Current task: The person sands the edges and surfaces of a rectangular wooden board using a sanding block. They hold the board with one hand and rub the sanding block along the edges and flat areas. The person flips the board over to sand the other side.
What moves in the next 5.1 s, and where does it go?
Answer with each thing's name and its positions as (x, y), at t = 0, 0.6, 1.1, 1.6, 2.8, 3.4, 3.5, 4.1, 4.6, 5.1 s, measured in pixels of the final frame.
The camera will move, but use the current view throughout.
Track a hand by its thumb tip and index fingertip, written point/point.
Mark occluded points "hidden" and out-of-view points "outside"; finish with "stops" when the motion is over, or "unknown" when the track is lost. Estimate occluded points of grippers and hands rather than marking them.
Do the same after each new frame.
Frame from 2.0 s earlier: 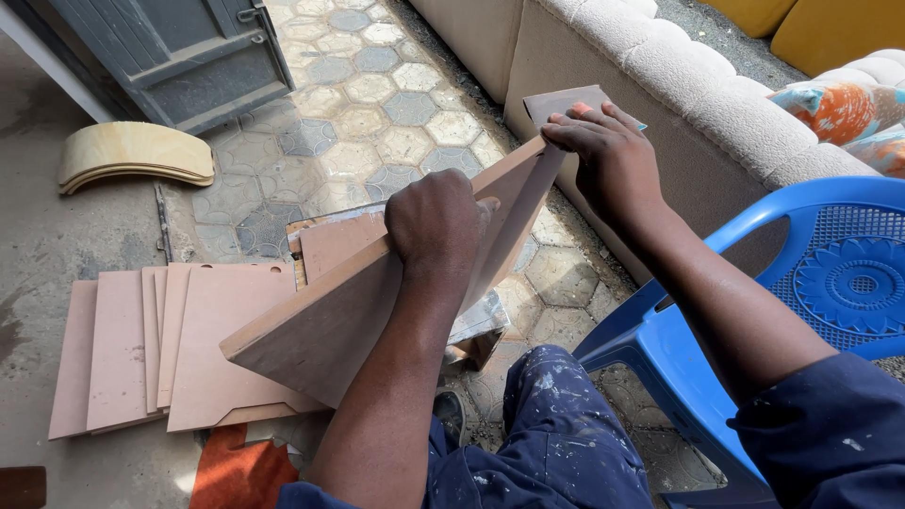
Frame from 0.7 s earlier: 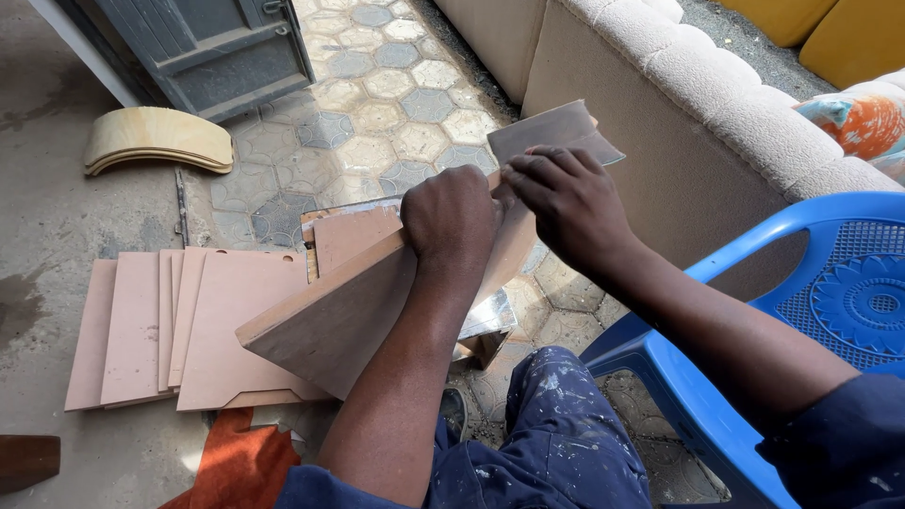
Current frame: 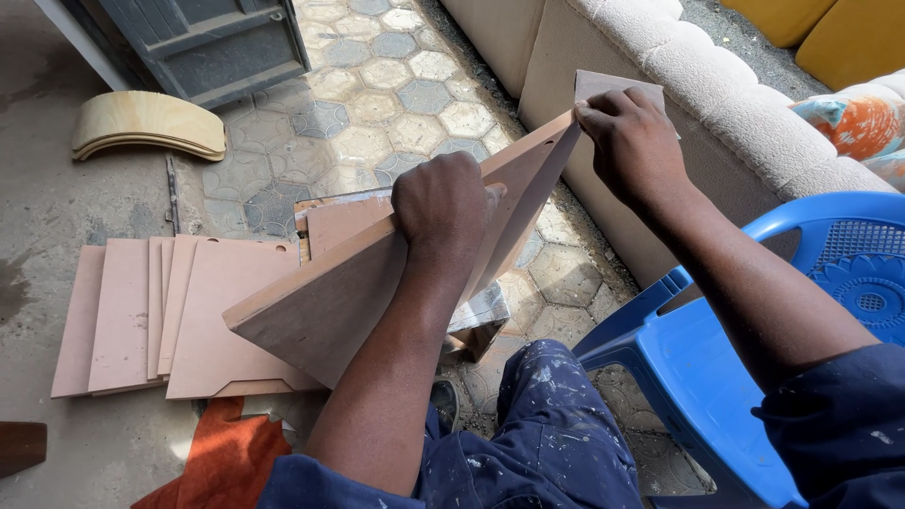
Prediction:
rectangular pinkish-brown wooden board: (410, 269) (429, 269) (435, 263) (456, 240) (454, 255) (455, 246) stops
folded grey sandpaper with teal backing: (622, 102) (493, 167) (536, 133) (546, 120) (480, 175) (561, 122) (572, 124) (541, 122) (568, 117) (553, 119)
left hand: (506, 190)/(464, 188) (424, 226)/(393, 228) (434, 215)/(399, 221) (473, 192)/(432, 192) (417, 209)/(397, 220) (431, 216)/(400, 216) (431, 213)/(403, 217) (457, 221)/(407, 218) (423, 214)/(400, 218) (434, 220)/(399, 216)
right hand: (604, 128)/(582, 117) (463, 200)/(436, 194) (519, 158)/(496, 148) (528, 148)/(501, 134) (461, 217)/(427, 211) (552, 146)/(527, 144) (544, 150)/(524, 144) (573, 125)/(513, 139) (553, 137)/(528, 127) (547, 135)/(529, 130)

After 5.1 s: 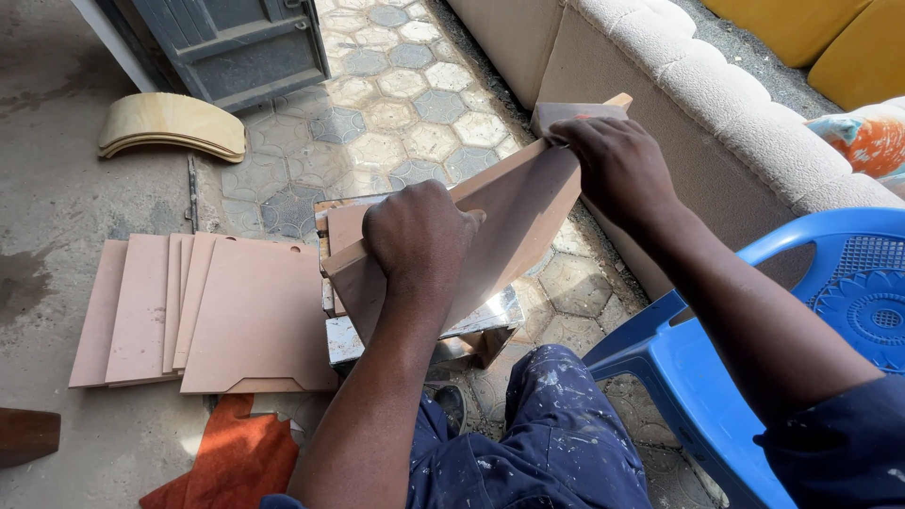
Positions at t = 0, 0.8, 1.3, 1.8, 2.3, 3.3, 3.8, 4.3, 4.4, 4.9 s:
folded grey sandpaper with teal backing: (583, 123) (535, 153) (517, 152) (585, 120) (593, 172) (524, 189) (569, 154) (557, 165) (547, 172) (550, 165)
left hand: (464, 217)/(429, 212) (464, 210)/(434, 210) (468, 213)/(437, 215) (477, 223)/(442, 220) (485, 224)/(442, 221) (483, 201)/(439, 208) (479, 214)/(436, 211) (484, 215)/(439, 211) (477, 216)/(439, 213) (475, 205)/(450, 201)
right hand: (575, 138)/(558, 133) (510, 179)/(485, 186) (503, 187)/(479, 193) (556, 164)/(560, 131) (551, 147)/(587, 128) (497, 259)/(530, 148) (586, 164)/(550, 144) (570, 189)/(520, 156) (554, 197)/(508, 166) (526, 194)/(496, 186)

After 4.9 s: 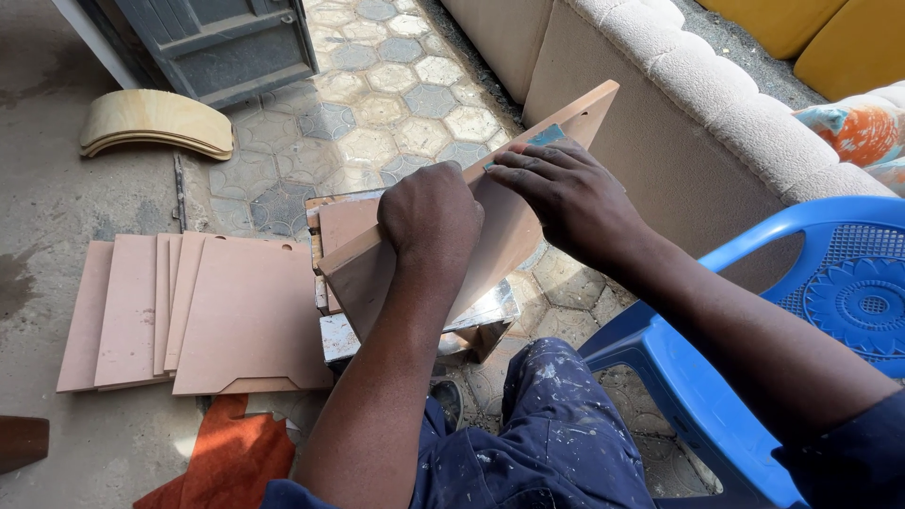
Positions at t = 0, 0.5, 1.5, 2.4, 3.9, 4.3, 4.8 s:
rectangular pinkish-brown wooden board: (484, 238) (490, 232) (490, 225) (492, 230) (480, 248) (470, 259) (478, 246)
folded grey sandpaper with teal backing: (544, 156) (612, 135) (591, 137) (585, 138) (563, 161) (510, 190) (556, 158)
left hand: (470, 198)/(444, 195) (471, 202)/(449, 198) (475, 201)/(451, 199) (480, 206)/(449, 207) (445, 229)/(417, 230) (437, 218)/(419, 225) (447, 223)/(421, 230)
right hand: (520, 186)/(490, 178) (557, 158)/(535, 138) (552, 153)/(516, 147) (573, 172)/(519, 151) (533, 171)/(503, 168) (484, 208)/(445, 207) (539, 174)/(499, 173)

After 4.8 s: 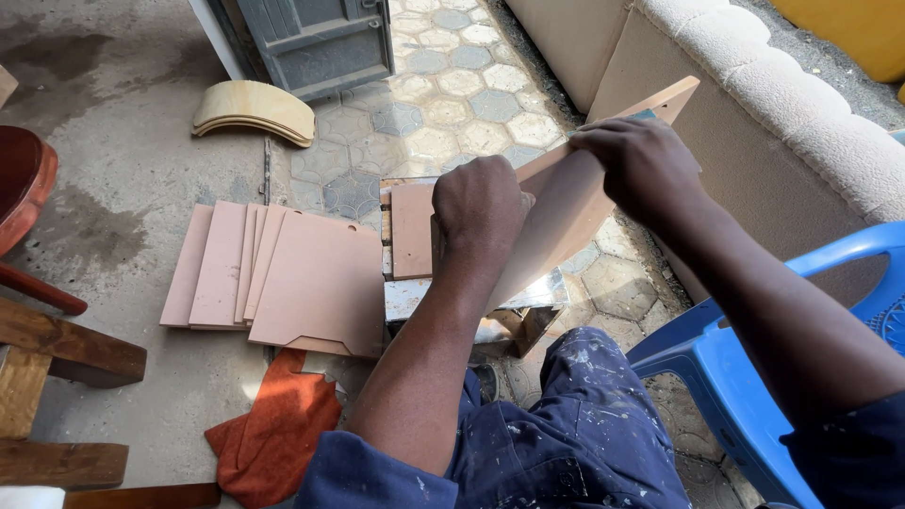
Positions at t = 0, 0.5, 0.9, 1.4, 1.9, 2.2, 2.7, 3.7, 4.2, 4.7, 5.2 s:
rectangular pinkish-brown wooden board: (544, 215) (539, 219) (547, 218) (545, 228) (550, 217) (550, 216) (547, 204) (524, 215) (523, 222) (550, 212) (550, 211)
folded grey sandpaper with teal backing: (629, 136) (595, 148) (650, 138) (576, 159) (657, 133) (608, 139) (628, 146) (572, 153) (513, 178) (603, 151) (542, 184)
left hand: (519, 191)/(495, 195) (508, 182)/(489, 190) (514, 192)/(492, 194) (513, 188)/(492, 193) (514, 202)/(488, 199) (530, 188)/(511, 185) (526, 82)/(518, 123) (491, 202)/(466, 192) (488, 194)/(470, 194) (514, 202)/(495, 201) (508, 204)/(496, 198)
right hand: (611, 150)/(574, 147) (586, 168)/(542, 160) (630, 150)/(598, 143) (569, 193)/(523, 186) (615, 148)/(595, 122) (568, 174)/(548, 136) (607, 174)/(600, 110) (571, 175)/(524, 157) (507, 198)/(474, 199) (607, 166)/(578, 157) (536, 210)/(505, 212)

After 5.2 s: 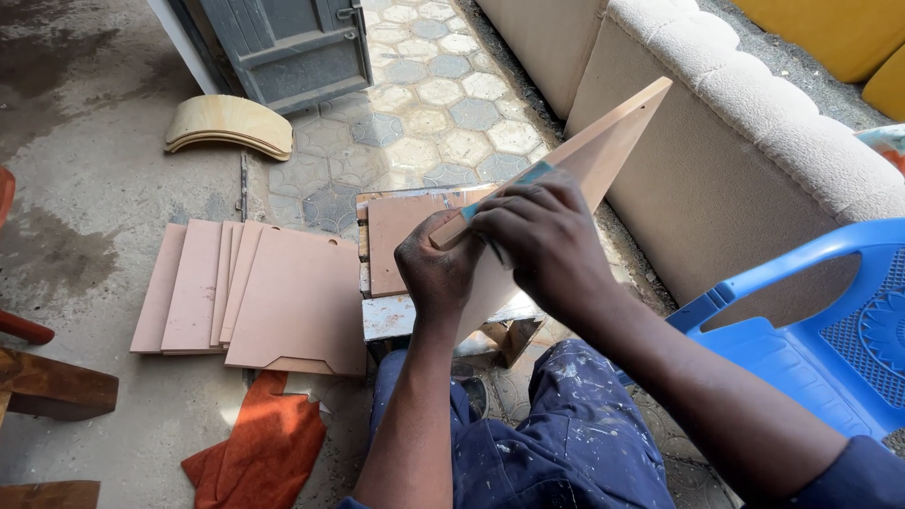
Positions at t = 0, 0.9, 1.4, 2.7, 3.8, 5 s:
rectangular pinkish-brown wooden board: (523, 226) (540, 220) (539, 222) (545, 214) stops
folded grey sandpaper with teal backing: (512, 201) (572, 172) (512, 213) (530, 246) (543, 229) (552, 223)
left hand: (480, 220)/(468, 215) (511, 220)/(484, 214) (502, 228)/(492, 224) (508, 223)/(489, 207) (502, 227)/(495, 219) (515, 235)/(495, 223)
right hand: (507, 228)/(475, 231) (552, 190)/(537, 195) (490, 235)/(484, 242) (510, 259)/(536, 195) (536, 268)/(491, 230) (520, 267)/(543, 167)

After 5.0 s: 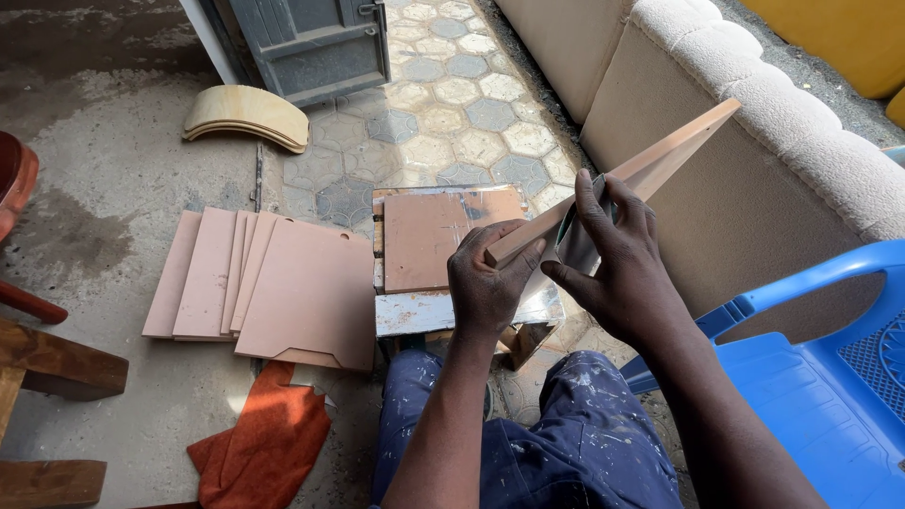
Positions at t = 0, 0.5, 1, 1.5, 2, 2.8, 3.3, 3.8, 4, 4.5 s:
folded grey sandpaper with teal backing: (583, 229) (573, 213) (555, 203) (568, 234) (557, 251) (598, 186) (612, 189) (608, 190) (581, 204) (581, 209)
left hand: (543, 239)/(523, 227) (544, 246)/(530, 228) (543, 246)/(529, 229) (531, 243)/(521, 223) (543, 233)/(520, 218) (550, 232)/(531, 227) (559, 236)/(537, 232) (556, 233)/(537, 234) (540, 229)/(546, 243) (554, 238)/(551, 250)
right hand: (546, 272)/(577, 171) (555, 254)/(570, 173) (553, 235)/(543, 179) (568, 234)/(577, 211) (528, 267)/(558, 223) (582, 216)/(551, 204) (577, 208)/(555, 210) (583, 208)/(553, 214) (555, 235)/(517, 243) (548, 245)/(516, 250)

